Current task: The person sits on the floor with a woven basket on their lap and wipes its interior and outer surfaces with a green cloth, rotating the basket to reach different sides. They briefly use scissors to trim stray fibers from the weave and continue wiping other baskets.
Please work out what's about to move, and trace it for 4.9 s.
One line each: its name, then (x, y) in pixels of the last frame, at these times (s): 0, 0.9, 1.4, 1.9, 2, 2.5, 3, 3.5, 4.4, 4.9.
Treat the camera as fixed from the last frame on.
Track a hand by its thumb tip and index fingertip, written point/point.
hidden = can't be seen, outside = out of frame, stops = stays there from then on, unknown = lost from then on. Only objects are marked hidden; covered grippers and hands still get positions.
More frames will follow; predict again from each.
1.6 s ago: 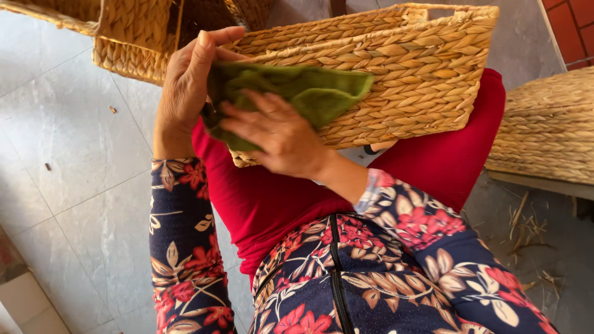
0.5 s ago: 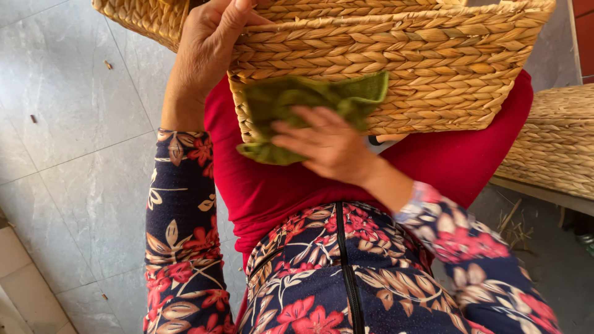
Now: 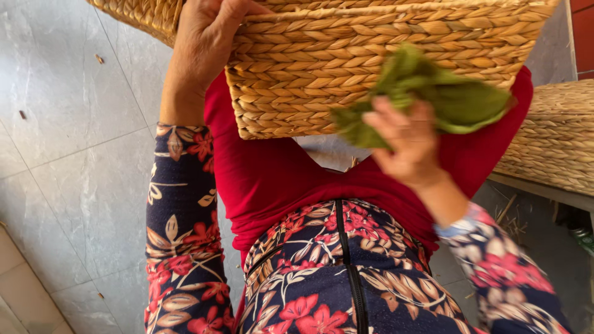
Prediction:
woven rectangular basket: (376, 60) (361, 61) (364, 62) (365, 62) (365, 63) (362, 60) (374, 59) stops
green cloth: (422, 100) (472, 68) (378, 62) (482, 40) (514, 39) (283, 59) (442, 55) (330, 88) (345, 79) (368, 77)
left hand: outside/(265, 12) outside outside outside outside outside outside (248, 1)/outside (256, 2)/outside outside
right hand: (375, 142)/(370, 115) (475, 84)/(513, 44) (354, 93)/(380, 59) (468, 55)/(491, 27) (486, 55)/(519, 24) (274, 99)/(250, 73) (403, 93)/(409, 66) (322, 129)/(300, 113) (326, 130)/(308, 106) (315, 122)/(309, 90)

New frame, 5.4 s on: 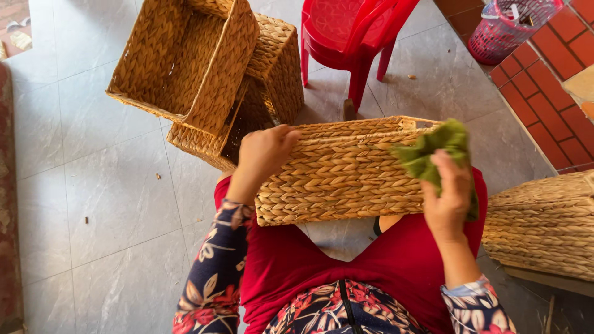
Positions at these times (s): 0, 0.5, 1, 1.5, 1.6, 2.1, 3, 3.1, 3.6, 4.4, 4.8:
woven rectangular basket: (357, 170) (348, 172) (407, 152) (379, 177) (372, 179) (372, 201) stops
green cloth: (441, 158) (453, 168) (561, 151) (474, 206) (473, 206) (314, 233) (333, 252) (334, 248) (430, 200) (468, 195) (348, 234)
left hand: (300, 133)/(296, 132) (454, 129)/(430, 136) (385, 94)/(374, 115) (310, 145)/(308, 163) (300, 149)/(291, 171) (286, 150)/(273, 175) (277, 149)/(291, 171) (282, 148)/(292, 171) (285, 151)/(297, 174) (285, 153)/(294, 177) (282, 150)/(294, 171)
right hand: (423, 176)/(435, 156) (455, 178)/(472, 161) (583, 158)/(587, 126) (507, 202)/(503, 177) (519, 202)/(508, 173) (285, 260)/(266, 241) (296, 275)/(277, 260) (302, 269)/(278, 262) (416, 228)/(418, 210) (457, 217)/(464, 197) (309, 276)/(287, 262)

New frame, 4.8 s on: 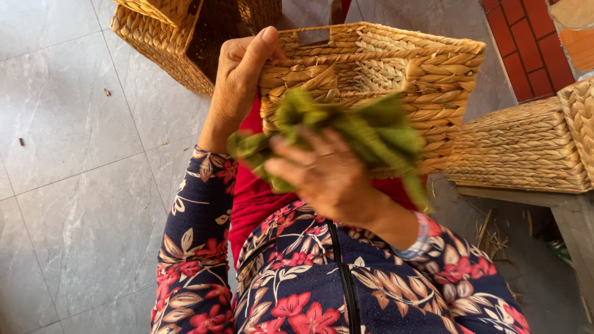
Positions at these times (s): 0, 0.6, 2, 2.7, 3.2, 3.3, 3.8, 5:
green cloth: (339, 135) (438, 139) (311, 138) (364, 135) (421, 117) (447, 100) (423, 69) (436, 138)
left hand: (268, 33)/(280, 67) (277, 37)/(293, 67) (266, 30)/(288, 56) (263, 32)/(287, 58) (261, 34)/(285, 60) (265, 35)/(290, 60) (267, 29)/(294, 53) (287, 35)/(307, 57)
right hand: (295, 180)/(275, 161) (416, 167)/(419, 151) (277, 182)/(249, 170) (312, 177)/(292, 159) (387, 146)/(376, 120) (420, 130)/(426, 101) (377, 97)/(380, 64) (407, 178)/(402, 158)

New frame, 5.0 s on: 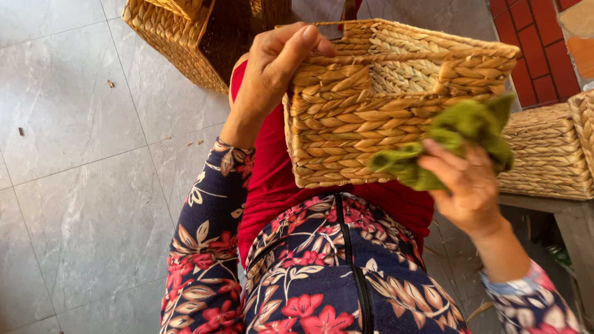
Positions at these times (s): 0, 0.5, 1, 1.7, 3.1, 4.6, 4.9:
woven rectangular basket: (392, 104) (389, 104) (391, 104) (378, 105) (380, 101) (339, 67) (385, 49)
green cloth: (450, 141) (326, 149) (449, 134) (441, 109) (320, 146) (465, 112) (526, 86)
left hand: (310, 32)/(326, 55) (297, 26)/(316, 49) (302, 32)/(323, 57) (286, 32)/(308, 56) (278, 19)/(298, 44) outside outside
right hand: (418, 180)/(416, 161) (299, 192)/(274, 176) (417, 166)/(421, 144) (407, 134)/(399, 111) (298, 191)/(269, 179) (491, 113)/(509, 89) (539, 93)/(555, 61)

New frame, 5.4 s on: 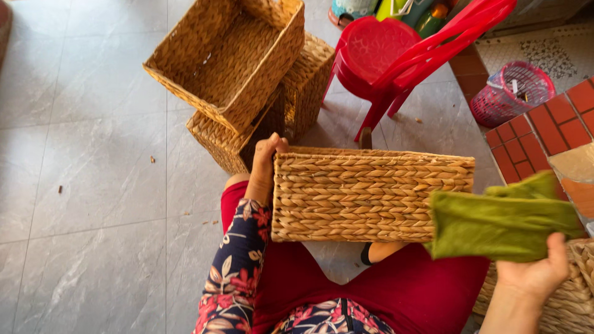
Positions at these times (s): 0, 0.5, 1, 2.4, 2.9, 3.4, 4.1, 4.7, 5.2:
green cloth: (501, 221) (487, 227) (312, 179) (450, 195) (319, 201) (430, 219) (427, 219) (317, 183) (453, 192)
left hand: (278, 131)/(281, 155) (289, 151)/(298, 155) (277, 149)/(289, 157) (281, 145)/(292, 154) (272, 145)/(284, 154) (272, 145)/(283, 154) (271, 146)/(281, 155) (266, 144)/(277, 153) (271, 145)/(285, 156)
right hand: (548, 232)/(540, 202) (499, 219)/(511, 205) (289, 213)/(274, 189) (422, 213)/(431, 194) (290, 257)/(283, 229) (387, 248)/(392, 224) (392, 240)/(399, 215) (281, 218)/(274, 190) (421, 202)/(432, 183)

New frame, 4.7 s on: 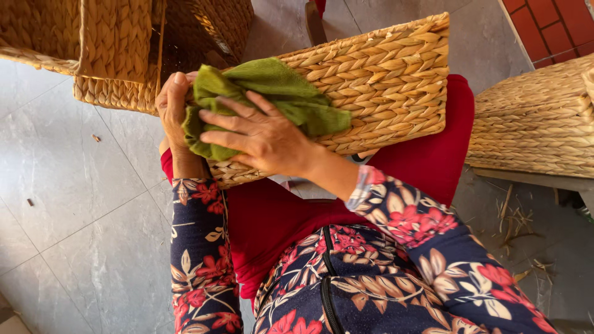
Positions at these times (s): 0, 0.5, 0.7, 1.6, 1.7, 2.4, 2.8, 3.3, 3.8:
green cloth: (260, 104) (428, 49) (335, 77) (342, 108) (265, 143) (379, 111) (290, 128) (407, 86) (339, 94)
left hand: (178, 76)/(200, 83) (185, 76)/(213, 82) (178, 75)/(212, 82) (178, 75)/(206, 80) (174, 74)/(203, 81) (171, 75)/(197, 83) (168, 77)/(195, 85) (181, 75)/(206, 81) (187, 69)/(212, 73)
right hand: (238, 158)/(210, 133) (393, 78)/(400, 48) (279, 125)/(272, 94) (309, 155)/(299, 133) (252, 189)/(230, 170) (332, 162)/(327, 137) (277, 184)/(253, 160) (376, 115)/(374, 89) (353, 117)/(352, 74)

